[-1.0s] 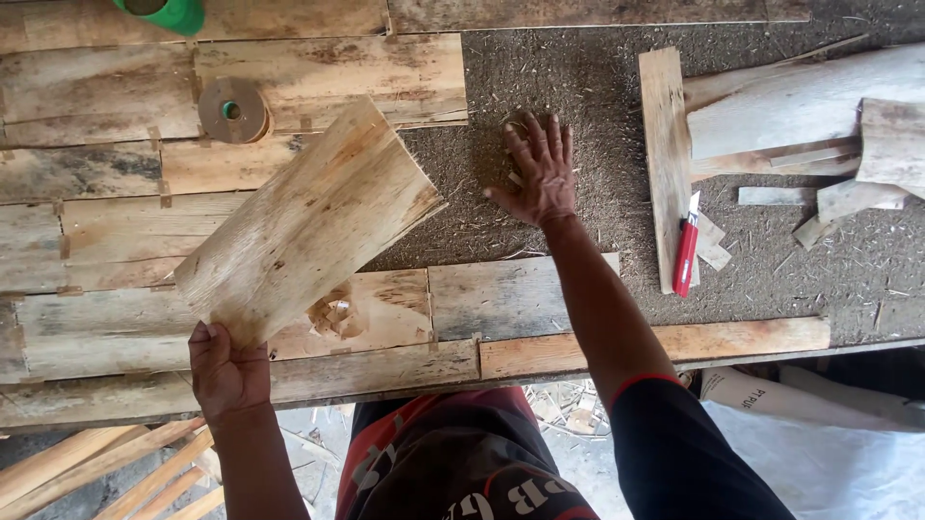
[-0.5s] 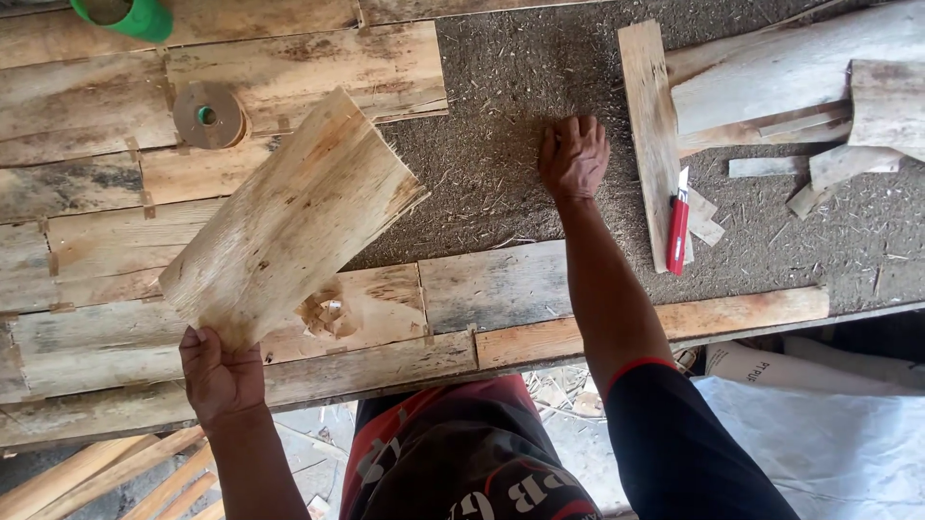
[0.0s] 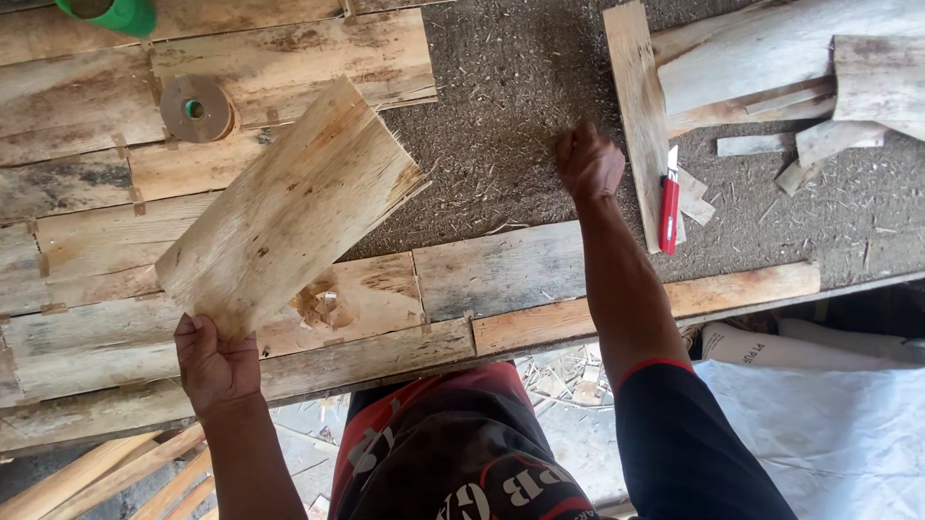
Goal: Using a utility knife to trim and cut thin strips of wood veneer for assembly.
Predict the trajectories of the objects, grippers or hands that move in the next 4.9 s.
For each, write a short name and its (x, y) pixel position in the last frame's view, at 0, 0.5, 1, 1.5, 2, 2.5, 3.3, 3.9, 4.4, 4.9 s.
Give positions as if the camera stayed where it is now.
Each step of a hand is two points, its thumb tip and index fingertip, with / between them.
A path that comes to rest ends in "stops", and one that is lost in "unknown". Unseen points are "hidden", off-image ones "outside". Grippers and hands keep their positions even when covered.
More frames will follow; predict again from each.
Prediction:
wide wood veneer sheet: (292, 211) (340, 177) (346, 157) (301, 186) (296, 185) (291, 188) (333, 181) (343, 176) (353, 172) (374, 171)
small veneer offcuts: (694, 198) (694, 198) (694, 198) (694, 198) (694, 198) (694, 198) (694, 198) (678, 193) (774, 330) hidden
left hand: (200, 315)/(192, 300) (239, 269)/(233, 254) (242, 259)/(234, 245) (211, 301)/(198, 286) (210, 304)/(202, 294) (206, 305)/(198, 300) (237, 282)/(228, 266) (244, 271)/(236, 254) (253, 261)/(247, 247) (270, 256)/(263, 243)
right hand: (570, 130)/(577, 148) (712, 335)/(692, 343) (699, 314)/(705, 311) (525, 166)/(571, 125) (500, 161)/(519, 123) (559, 146)/(565, 131) (689, 309)/(697, 319) (674, 209)/(686, 198) (747, 326)/(733, 323) (699, 221)/(696, 219)

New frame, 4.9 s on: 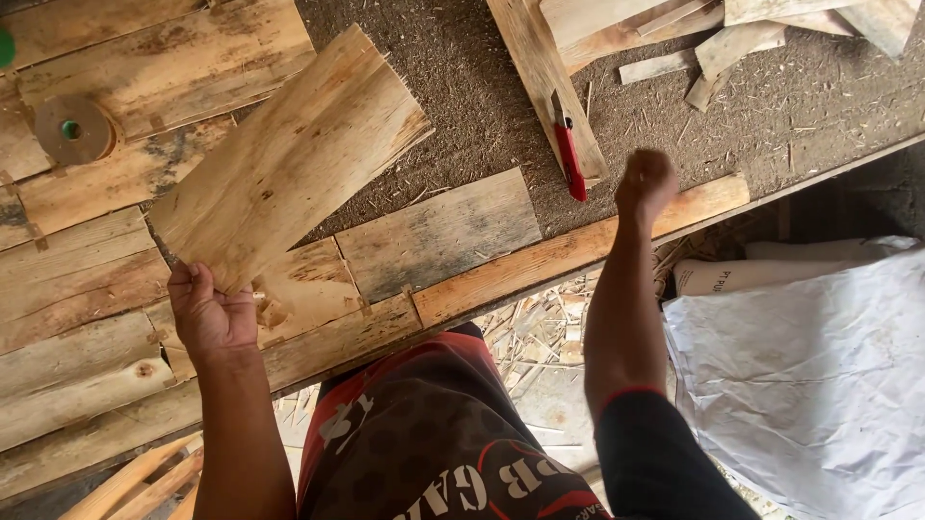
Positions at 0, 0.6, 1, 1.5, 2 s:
red utility knife: (568, 153) (568, 153) (568, 153) (568, 153) (544, 144)
long wooden straightedge plank: (539, 72) (539, 72) (539, 72) (539, 72) (514, 46)
right hand: (638, 159)/(634, 158) (605, 104)/(609, 108) (690, 145)/(688, 142) (672, 213)/(715, 221) (540, 159)/(584, 114)

